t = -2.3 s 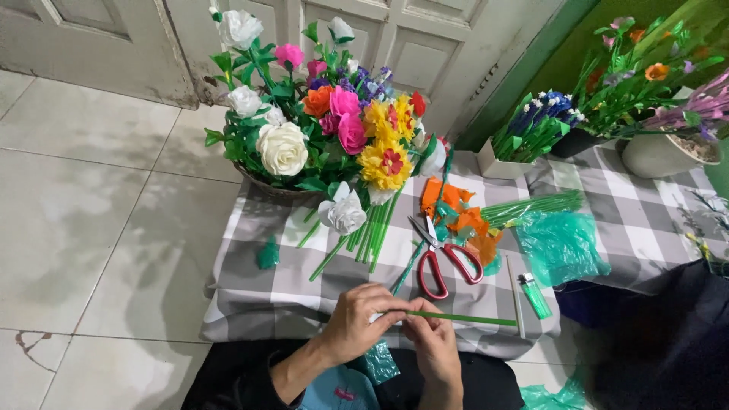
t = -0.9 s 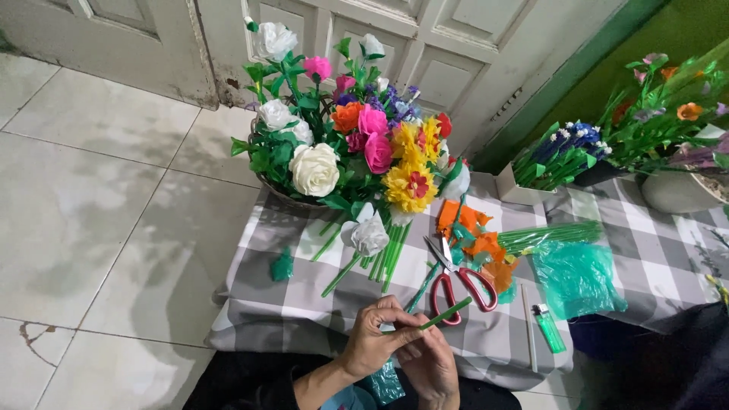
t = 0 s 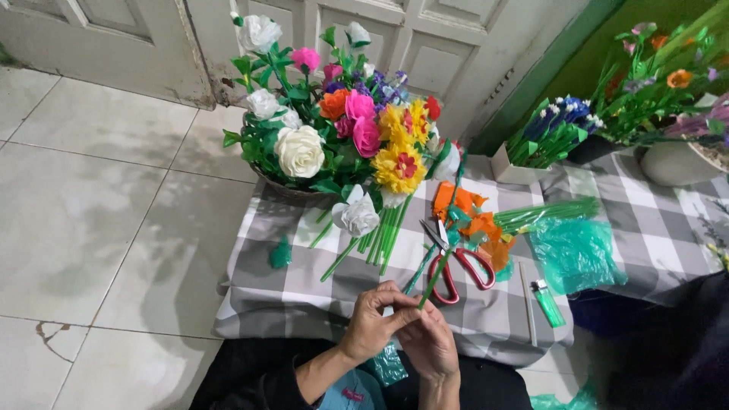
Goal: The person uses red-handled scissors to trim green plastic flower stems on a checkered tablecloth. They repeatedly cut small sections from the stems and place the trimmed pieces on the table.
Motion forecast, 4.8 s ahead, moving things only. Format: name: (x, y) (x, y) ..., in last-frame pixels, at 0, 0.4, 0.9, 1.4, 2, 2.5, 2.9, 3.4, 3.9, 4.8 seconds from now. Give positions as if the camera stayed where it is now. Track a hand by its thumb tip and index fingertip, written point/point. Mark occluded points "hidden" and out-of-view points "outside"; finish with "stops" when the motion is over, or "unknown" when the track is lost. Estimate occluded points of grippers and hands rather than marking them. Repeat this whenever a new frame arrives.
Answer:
green plastic straw stem: (432, 284) (424, 279) (429, 292) (437, 309) (452, 322) (448, 307) (442, 298) (425, 280) (419, 277) (391, 270)
left hand: (421, 311)/(423, 303) (419, 309)/(415, 299) (418, 311)/(416, 303) (423, 315)/(422, 308) (416, 320)/(420, 310) (406, 307)/(409, 299) (405, 308)/(410, 292) (415, 309)/(415, 296) (416, 309)/(416, 300) (388, 301)/(388, 291)
right hand: (420, 311)/(409, 306) (420, 315)/(412, 313) (424, 312)/(418, 307) (419, 313)/(415, 313) (421, 308)/(421, 322) (416, 302)/(418, 312) (414, 302)/(418, 310) (421, 307)/(413, 312) (421, 304)/(425, 291) (476, 397)/(471, 391)

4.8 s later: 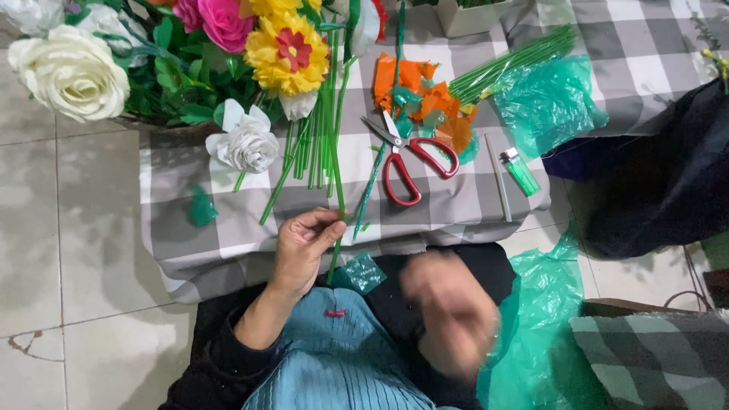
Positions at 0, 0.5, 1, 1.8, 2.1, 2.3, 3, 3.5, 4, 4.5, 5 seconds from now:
red-handled scissors: (403, 149) (403, 149) (400, 147) (404, 148) (418, 144) (438, 163) (424, 193) (439, 201) (424, 205) (414, 204) (398, 212)
green plastic straw stem: (339, 194) (344, 192) (361, 190) (352, 189) (352, 193) (358, 192) (379, 212) (392, 216) (400, 204) (393, 206) (384, 189)
left hand: (345, 228)/(342, 217) (350, 227)/(349, 220) (352, 228)/(348, 209) (340, 230)/(345, 215) (337, 237)/(339, 218) (340, 243)/(335, 218) (348, 253)/(343, 232) (356, 249)/(355, 229) (367, 245)/(367, 238) (363, 243)/(357, 236) (359, 239)/(357, 235)

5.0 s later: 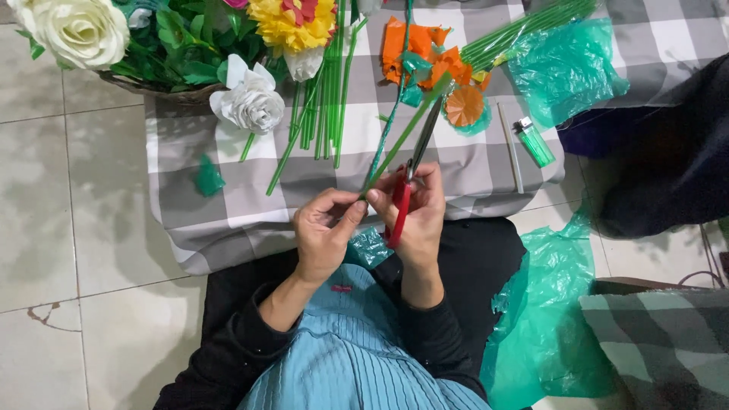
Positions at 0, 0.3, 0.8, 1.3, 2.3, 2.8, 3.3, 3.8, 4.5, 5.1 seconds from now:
red-handled scissors: (408, 177) (402, 183) (393, 199) (389, 192) (399, 192) (405, 195) (409, 183) (404, 182) (394, 198) (398, 189)
green plastic straw stem: (394, 151) (383, 147) (363, 174) (337, 215) (344, 233) (337, 216) (332, 231) (336, 230) (374, 212) (391, 193)
left hand: (368, 203)/(366, 199) (364, 201)/(364, 200) (375, 204)/(366, 186) (366, 195)/(372, 192) (369, 209)/(378, 207) (367, 212)/(372, 207) (366, 210)/(371, 208) (359, 208)/(370, 207) (356, 205)/(362, 194) (357, 203)/(361, 185)
right hand: (366, 191)/(398, 172) (363, 192)/(393, 177) (368, 202)/(399, 191) (365, 192)/(392, 187) (374, 200)/(399, 185) (371, 201)/(400, 182) (373, 197)/(392, 179) (367, 205)/(384, 179) (361, 211)/(392, 188) (367, 203)/(387, 187)

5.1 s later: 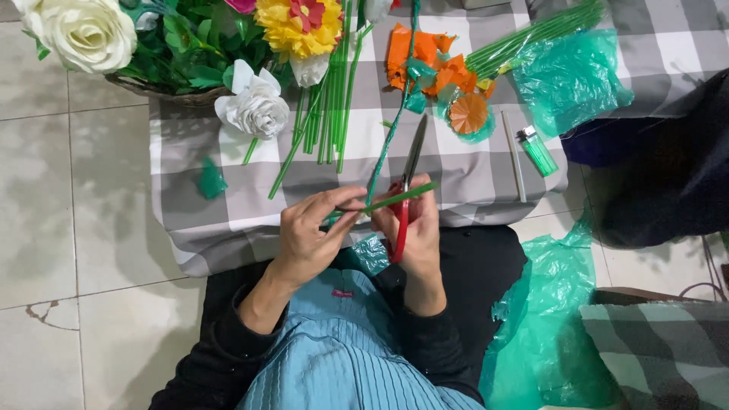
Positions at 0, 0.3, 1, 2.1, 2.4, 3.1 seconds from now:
red-handled scissors: (404, 194) (394, 201) (399, 184) (449, 227) (431, 214) (441, 255)
green plastic straw stem: (398, 198) (408, 196) (414, 214) (359, 222) (336, 178) (413, 239)
right hand: (373, 208)/(393, 191) (367, 216)/(392, 195) (369, 207)/(381, 192) (397, 216)/(435, 207) (388, 218)/(421, 200) (392, 227)/(429, 221)

